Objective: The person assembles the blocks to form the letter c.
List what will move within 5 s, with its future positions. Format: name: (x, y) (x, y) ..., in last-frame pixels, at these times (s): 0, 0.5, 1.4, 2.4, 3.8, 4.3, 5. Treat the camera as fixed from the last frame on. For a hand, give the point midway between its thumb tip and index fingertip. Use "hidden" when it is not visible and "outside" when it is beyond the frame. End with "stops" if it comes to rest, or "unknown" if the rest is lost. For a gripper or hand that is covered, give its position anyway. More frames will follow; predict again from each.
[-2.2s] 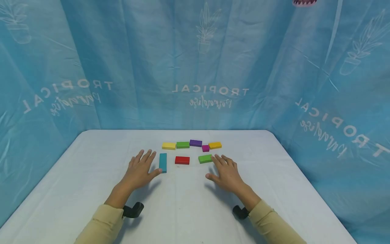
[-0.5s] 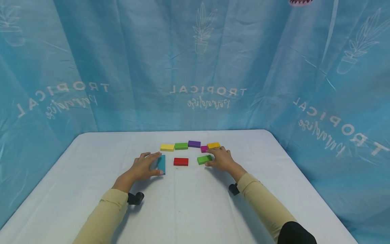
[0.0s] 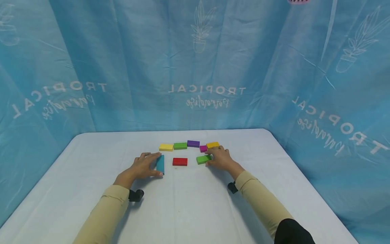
blue rectangular block: (161, 164) (161, 165) (159, 166) (162, 182) (168, 198) stops
green rectangular block: (204, 159) (203, 160) (205, 160) (205, 168) (194, 203) (187, 214) (183, 220)
left hand: (159, 163) (159, 164) (159, 166) (161, 181) (168, 196) stops
right hand: (201, 158) (202, 158) (204, 159) (204, 169) (193, 206) (187, 217) (183, 222)

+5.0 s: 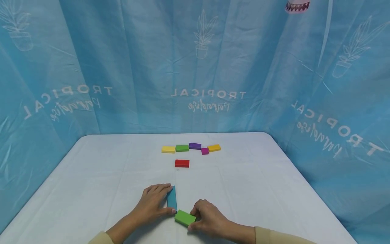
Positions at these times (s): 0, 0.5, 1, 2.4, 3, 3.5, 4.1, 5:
right hand: (185, 221) (183, 223) (183, 224) (184, 211) (185, 173) (182, 162) (180, 160) (181, 163)

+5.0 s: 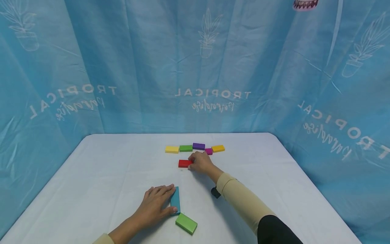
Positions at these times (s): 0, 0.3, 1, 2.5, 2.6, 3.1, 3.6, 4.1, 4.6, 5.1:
red rectangular block: (185, 163) (185, 164) (183, 166) (178, 179) stops
left hand: (173, 197) (173, 198) (173, 197) (174, 197) (174, 196) (172, 188) stops
right hand: (184, 163) (185, 164) (182, 164) (174, 176) (174, 176) (176, 172) (180, 169) (188, 157) (184, 147) (182, 147)

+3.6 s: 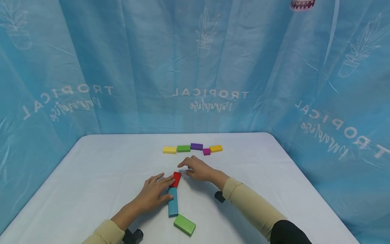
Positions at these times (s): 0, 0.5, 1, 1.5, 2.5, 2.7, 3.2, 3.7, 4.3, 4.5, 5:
green rectangular block: (183, 148) (183, 148) (183, 148) (184, 149) (184, 151) (183, 151) (185, 151) (189, 151) (190, 156) (190, 157) (189, 162)
right hand: (178, 169) (186, 158) (182, 148) (180, 147) (182, 151) (183, 151) (184, 150) (187, 151) (188, 156) (188, 157) (188, 160)

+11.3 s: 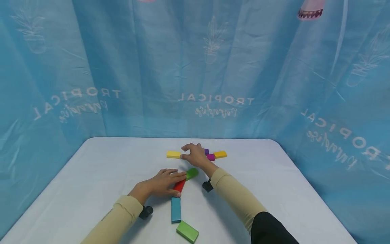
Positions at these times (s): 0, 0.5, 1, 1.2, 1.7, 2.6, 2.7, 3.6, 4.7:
light yellow rectangular block: (174, 155) (174, 155) (173, 155) (173, 155) (176, 155) (194, 160) (196, 163) (211, 223) (210, 240)
right hand: (177, 153) (174, 153) (173, 154) (174, 155) (176, 154) (194, 160) (196, 164) (211, 224) (211, 241)

